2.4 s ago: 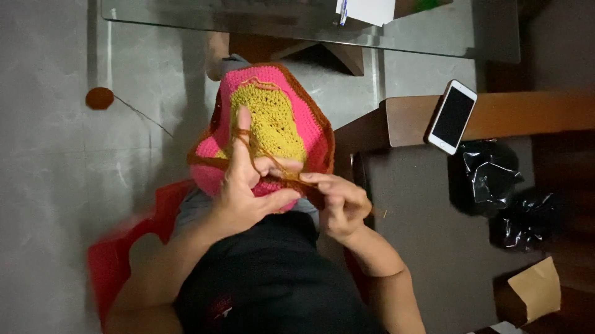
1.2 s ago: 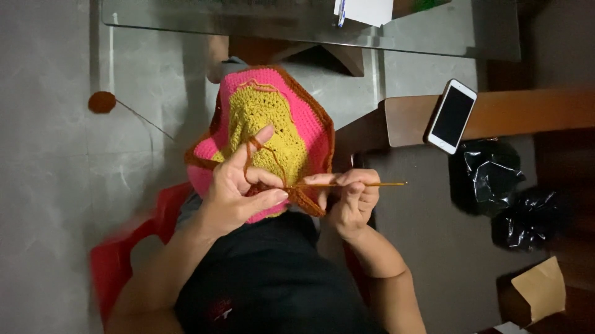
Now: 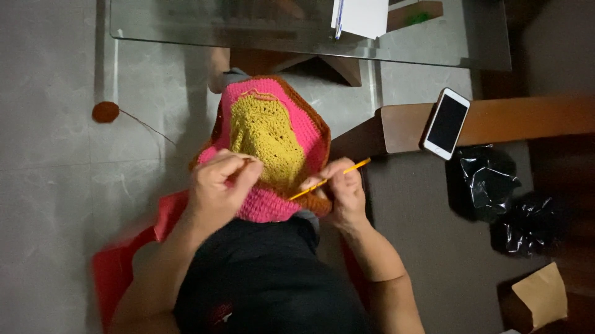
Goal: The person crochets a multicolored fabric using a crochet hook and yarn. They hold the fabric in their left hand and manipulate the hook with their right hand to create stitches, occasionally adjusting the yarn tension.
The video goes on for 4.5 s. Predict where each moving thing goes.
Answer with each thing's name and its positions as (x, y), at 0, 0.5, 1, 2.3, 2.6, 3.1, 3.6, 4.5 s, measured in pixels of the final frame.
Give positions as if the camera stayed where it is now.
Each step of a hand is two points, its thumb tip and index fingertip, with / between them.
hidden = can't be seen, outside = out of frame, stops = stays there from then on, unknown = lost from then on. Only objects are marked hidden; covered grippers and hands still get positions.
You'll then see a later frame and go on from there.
gold crochet hook: (330, 179) (327, 181) (329, 180) (330, 175) (334, 177) (337, 187) (330, 173) (318, 210)
left hand: (258, 167)/(249, 187) (263, 168)/(244, 163) (276, 179)/(260, 176) (289, 209)/(288, 162) (286, 212)/(294, 172) (284, 211)/(294, 178) (283, 207)/(297, 173) (282, 197)/(289, 171)
right hand: (338, 168)/(325, 173) (335, 169)/(323, 175) (338, 168)/(326, 173) (344, 168)/(329, 171) (348, 173)/(332, 176) (350, 186)/(334, 190) (342, 161)/(328, 166) (323, 225)/(312, 214)

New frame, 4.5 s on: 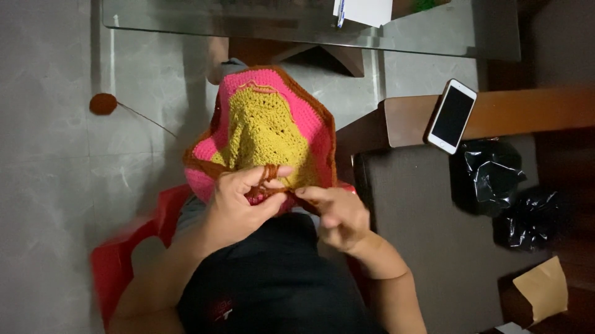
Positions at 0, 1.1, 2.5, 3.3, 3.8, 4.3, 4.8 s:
gold crochet hook: (321, 207) (331, 181) (341, 193) (331, 208) (341, 196) (335, 169) (332, 171)
left hand: (284, 194)/(291, 167) (296, 201)/(288, 139) (286, 205)/(282, 141) (290, 200)/(274, 130) (284, 200)/(286, 149) (284, 191)/(290, 169) (280, 212)/(269, 130)
right hand: (325, 223)/(315, 211) (339, 180)/(323, 178) (363, 196)/(340, 204) (316, 215)/(303, 197) (362, 198)/(342, 197) (347, 162)/(332, 167) (342, 161)/(328, 169)

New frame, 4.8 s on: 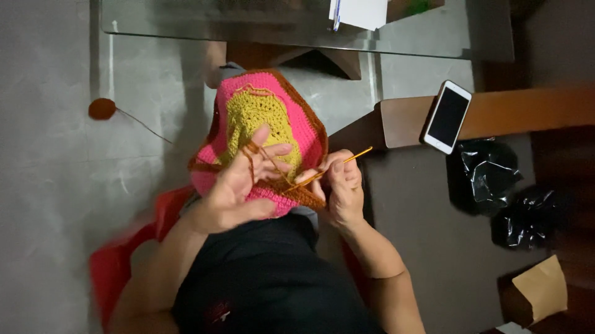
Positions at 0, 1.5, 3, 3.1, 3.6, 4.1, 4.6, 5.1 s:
gold crochet hook: (328, 170) (325, 194) (302, 207) (307, 207) (332, 189) (323, 168) (327, 165) (303, 196)
left hand: (276, 211)/(264, 129) (293, 196)/(260, 127) (290, 197)/(283, 149) (289, 197)/(284, 146) (289, 200)/(286, 172) (260, 165)/(259, 164) (289, 207)/(267, 128) (282, 189)/(262, 131)
right hand: (337, 160)/(324, 168) (330, 201)/(305, 189) (292, 209)/(292, 211) (297, 218)/(297, 206) (342, 195)/(324, 191) (328, 156)/(315, 166) (336, 154)/(321, 160) (290, 192)/(291, 188)

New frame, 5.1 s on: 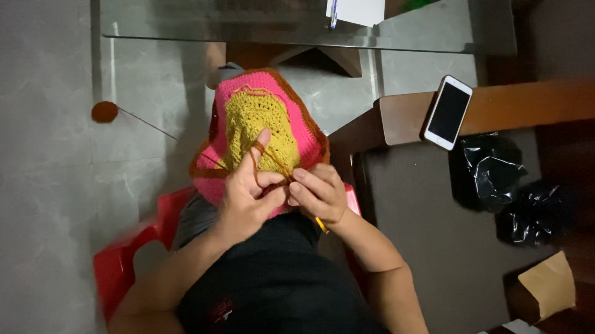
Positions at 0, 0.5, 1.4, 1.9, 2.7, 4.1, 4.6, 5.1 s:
gold crochet hook: (303, 198) (333, 191) (328, 166) (322, 180) (308, 189) (329, 167) (332, 182) (329, 196)
left hand: (282, 191)/(261, 133) (279, 194)/(267, 139) (258, 171)/(237, 193) (299, 189)/(258, 120) (292, 192)/(266, 132) (263, 179)/(247, 190) (299, 189)/(278, 135) (291, 195)/(278, 139)
right hand: (290, 194)/(291, 189) (344, 194)/(327, 191) (335, 157)/(321, 163) (322, 177)/(312, 173) (295, 196)/(297, 183) (339, 155)/(325, 164) (343, 182)/(326, 175) (326, 203)/(313, 186)

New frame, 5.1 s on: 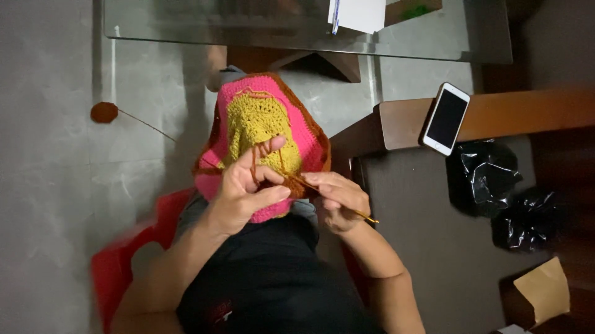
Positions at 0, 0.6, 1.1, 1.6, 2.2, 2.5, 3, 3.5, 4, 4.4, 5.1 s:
gold crochet hook: (330, 198) (339, 186) (346, 175) (343, 173) (321, 185) (309, 184) (326, 174) (334, 178) (331, 190) (318, 211) (326, 208)
left hand: (292, 196)/(280, 141) (279, 199)/(284, 156) (274, 180)/(272, 183) (252, 197)/(267, 174) (284, 191)/(270, 135) (279, 187)/(265, 138) (282, 194)/(273, 143) (279, 190)/(275, 145) (273, 186)/(276, 151) (283, 184)/(280, 158) (278, 182)/(270, 171)
right hand: (327, 205)/(314, 188) (359, 188)/(339, 185) (352, 176)/(337, 176) (355, 170)/(336, 169) (319, 194)/(307, 184) (299, 186)/(298, 176) (345, 172)/(326, 170) (356, 174)/(340, 175) (344, 188)/(332, 189) (305, 208)/(304, 205) (327, 224)/(314, 210)

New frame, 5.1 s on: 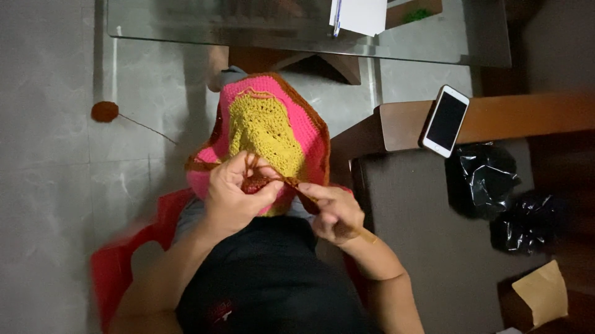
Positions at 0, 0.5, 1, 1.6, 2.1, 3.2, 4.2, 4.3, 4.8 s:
pink, yellow and brown crocheted fabric: (262, 142) (267, 146) (317, 161) (314, 161) (339, 173) (322, 177) (334, 173) (338, 173) (321, 165)
gold crochet hook: (327, 210) (323, 219) (336, 223) (325, 213) (327, 222) (358, 210) (365, 227) (363, 221) (347, 187)
left hand: (280, 183)/(272, 172) (275, 182)/(271, 174) (297, 193)/(261, 124) (269, 175)/(252, 160) (259, 226)/(277, 203) (333, 201)/(329, 147) (317, 192)/(320, 152) (316, 193)/(322, 154) (320, 195)/(324, 159)
right hand: (328, 226)/(315, 212) (324, 233)/(311, 220) (314, 216)/(313, 206) (309, 225)/(299, 196) (312, 236)/(313, 211) (361, 216)/(348, 201) (373, 241)/(358, 219) (377, 242)/(361, 217) (355, 185)/(339, 182)

